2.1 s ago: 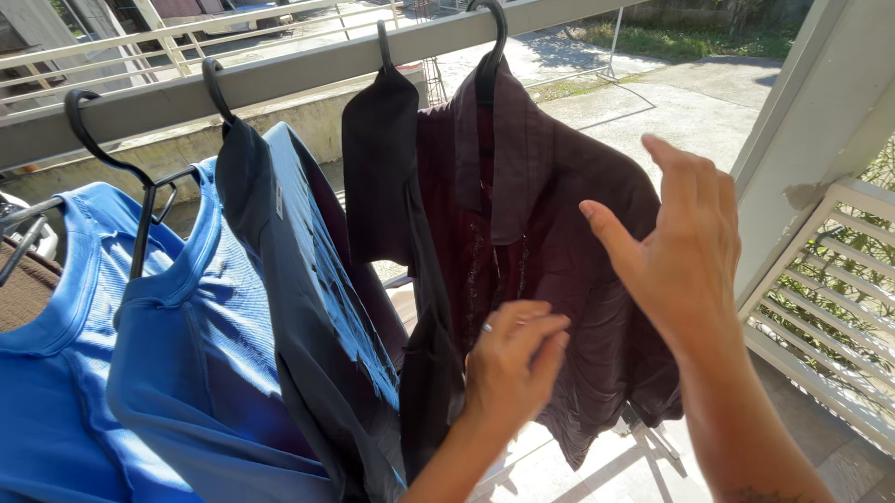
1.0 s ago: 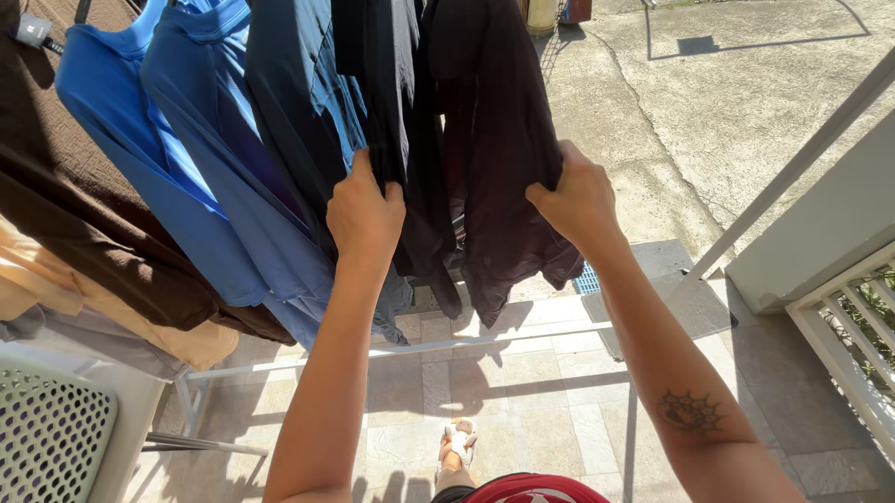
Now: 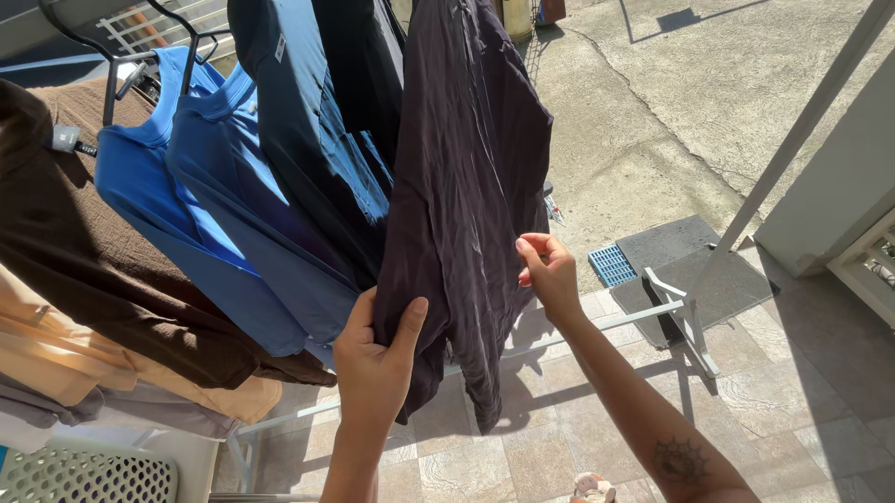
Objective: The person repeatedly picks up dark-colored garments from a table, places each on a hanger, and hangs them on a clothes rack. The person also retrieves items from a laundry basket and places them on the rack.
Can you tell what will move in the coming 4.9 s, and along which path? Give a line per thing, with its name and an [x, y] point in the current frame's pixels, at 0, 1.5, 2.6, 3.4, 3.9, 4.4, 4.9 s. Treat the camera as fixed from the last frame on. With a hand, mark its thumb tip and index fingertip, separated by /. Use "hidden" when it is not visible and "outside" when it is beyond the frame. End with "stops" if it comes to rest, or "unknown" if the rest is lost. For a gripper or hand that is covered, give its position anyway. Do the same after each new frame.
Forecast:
dark maroon collared shirt: [468, 196] [486, 164] [517, 365] stops
left hand: [421, 300]/[409, 291] [543, 155]/[532, 167] outside outside outside unknown
right hand: [522, 245]/[521, 242] [496, 115]/[496, 128] outside outside outside outside outside

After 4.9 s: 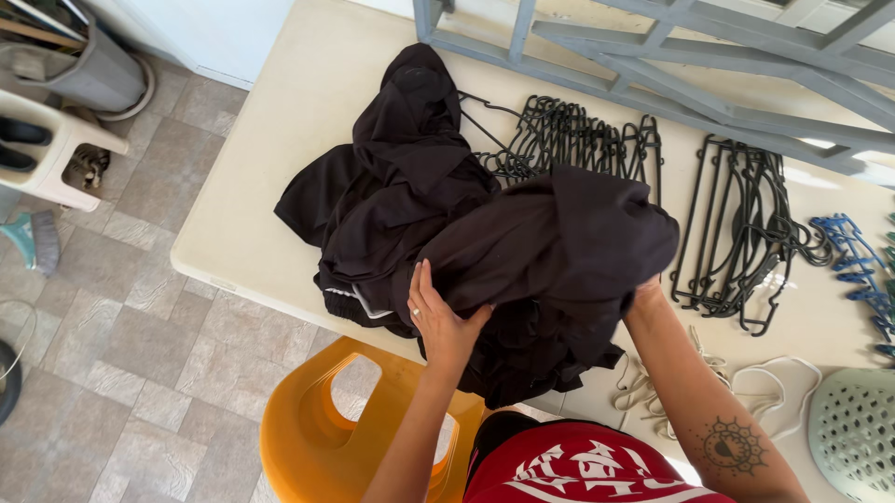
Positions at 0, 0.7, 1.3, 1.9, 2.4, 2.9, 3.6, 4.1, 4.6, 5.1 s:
black shorts with small red logo: [552, 251] outside outside outside outside outside outside outside outside outside
left hand: [486, 307]/[425, 266] outside outside outside outside outside outside outside outside outside
right hand: [628, 222]/[609, 213] [893, 468]/[864, 433] outside outside outside outside outside outside outside outside

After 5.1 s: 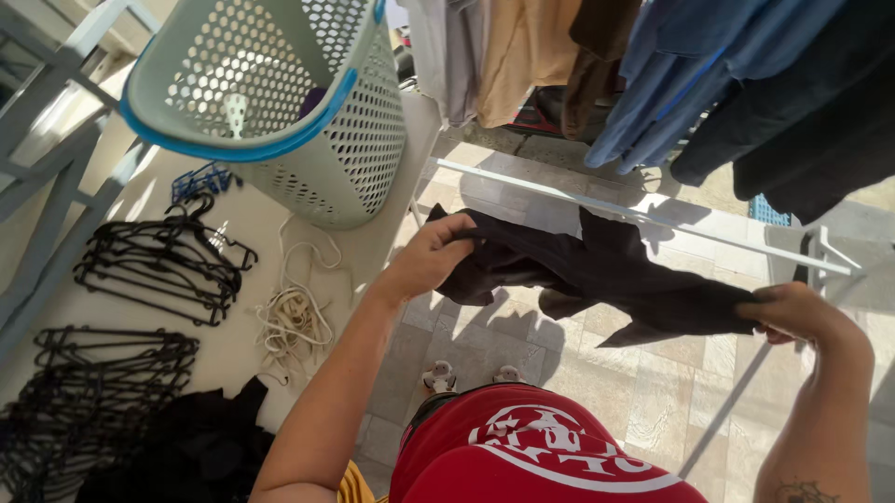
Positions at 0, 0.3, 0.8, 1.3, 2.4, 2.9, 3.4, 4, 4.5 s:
black shorts with small red logo: [594, 277] [424, 368] [254, 420] [228, 398] [671, 320] [743, 242] [776, 221] outside outside
black plastic hanger: hidden hidden [182, 284] [160, 273] [752, 341] outside [754, 165] outside outside
left hand: [475, 245]/[480, 245] [457, 327]/[474, 327] [347, 393]/[361, 385] [327, 383]/[341, 379] [626, 266]/[631, 273] [752, 142]/[746, 153] [648, 85]/[655, 94] [793, 100]/[795, 108] outside
right hand: [730, 309]/[749, 318] [513, 269]/[518, 259] [238, 323]/[244, 308] [192, 289]/[198, 287] [819, 390]/[803, 379] [677, 342]/[717, 304] [840, 317]/[836, 307] outside outside

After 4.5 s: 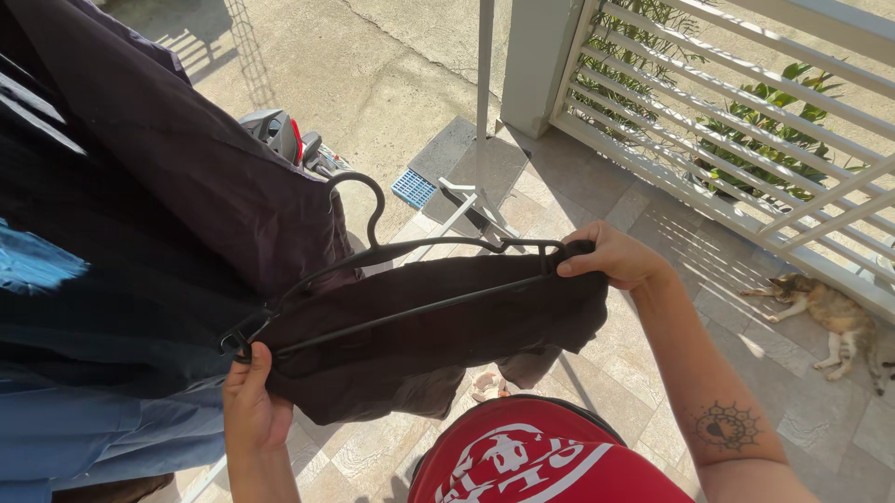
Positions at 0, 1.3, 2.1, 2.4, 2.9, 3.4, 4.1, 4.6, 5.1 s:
black shorts with small red logo: [434, 335] [357, 202] [359, 268] stops
black plastic hanger: [392, 279] outside outside hidden hidden hidden hidden hidden hidden
left hand: [258, 346]/[267, 333] [275, 215]/[245, 206] [348, 369]/[343, 363] outside outside outside outside unknown
right hand: [563, 273]/[552, 264] outside/[179, 8] [33, 163]/[15, 127] outside outside outside outside unknown

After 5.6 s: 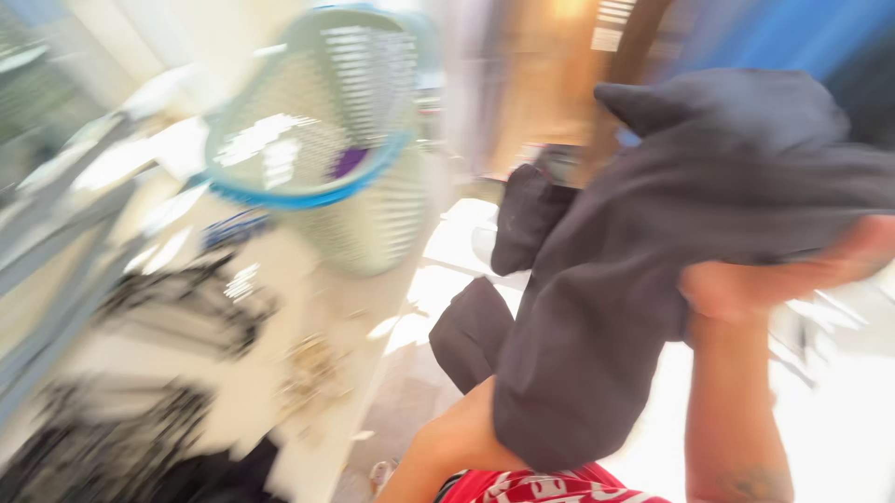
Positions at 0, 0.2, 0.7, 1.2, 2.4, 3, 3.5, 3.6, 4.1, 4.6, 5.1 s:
black shorts: [636, 265] [781, 265] [842, 305] [733, 269] [711, 273] [724, 285] [730, 280] [727, 262] [768, 232] [756, 242] [766, 254]
left hand: [551, 459]/[536, 414] [589, 333]/[572, 311] [709, 340]/[728, 343] [747, 188]/[741, 197] [693, 189]/[676, 193] [690, 256]/[678, 250] [753, 247]/[762, 239] [772, 231]/[789, 222] [664, 177]/[685, 164] [609, 163]/[622, 147] [626, 162]/[630, 165]
right hand: [653, 181]/[606, 152] [883, 193]/[830, 153] outside [853, 281]/[821, 269] [725, 264]/[773, 203] [796, 240]/[778, 234] [798, 237]/[818, 216] [800, 234]/[837, 194] outside outside outside

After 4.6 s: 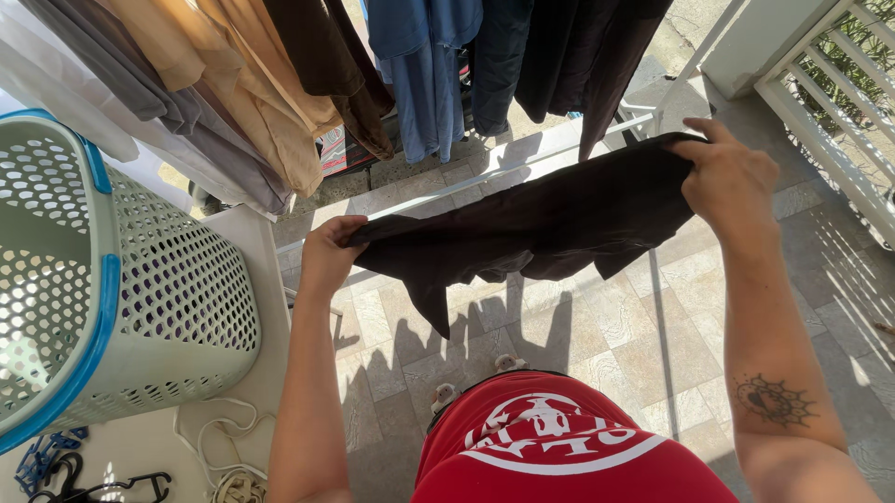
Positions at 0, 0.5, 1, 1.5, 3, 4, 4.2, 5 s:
black shorts: [524, 231] [538, 235] [515, 271] [423, 362] outside [445, 339] [454, 326] [411, 274]
black plastic hanger: hidden hidden hidden outside outside [568, 287] [552, 276] [495, 206]
left hand: [367, 242]/[367, 221] [380, 231]/[389, 226] [379, 289]/[389, 283] [330, 375]/[353, 358] [280, 495]/[285, 472] [415, 308]/[425, 305] [424, 284]/[431, 285] [401, 233]/[412, 240]
right hand: [707, 168]/[673, 150] [692, 160]/[698, 133] [647, 191]/[645, 169] [466, 288]/[448, 278] outside [664, 282]/[650, 268] [643, 266]/[630, 255] [594, 204]/[580, 202]

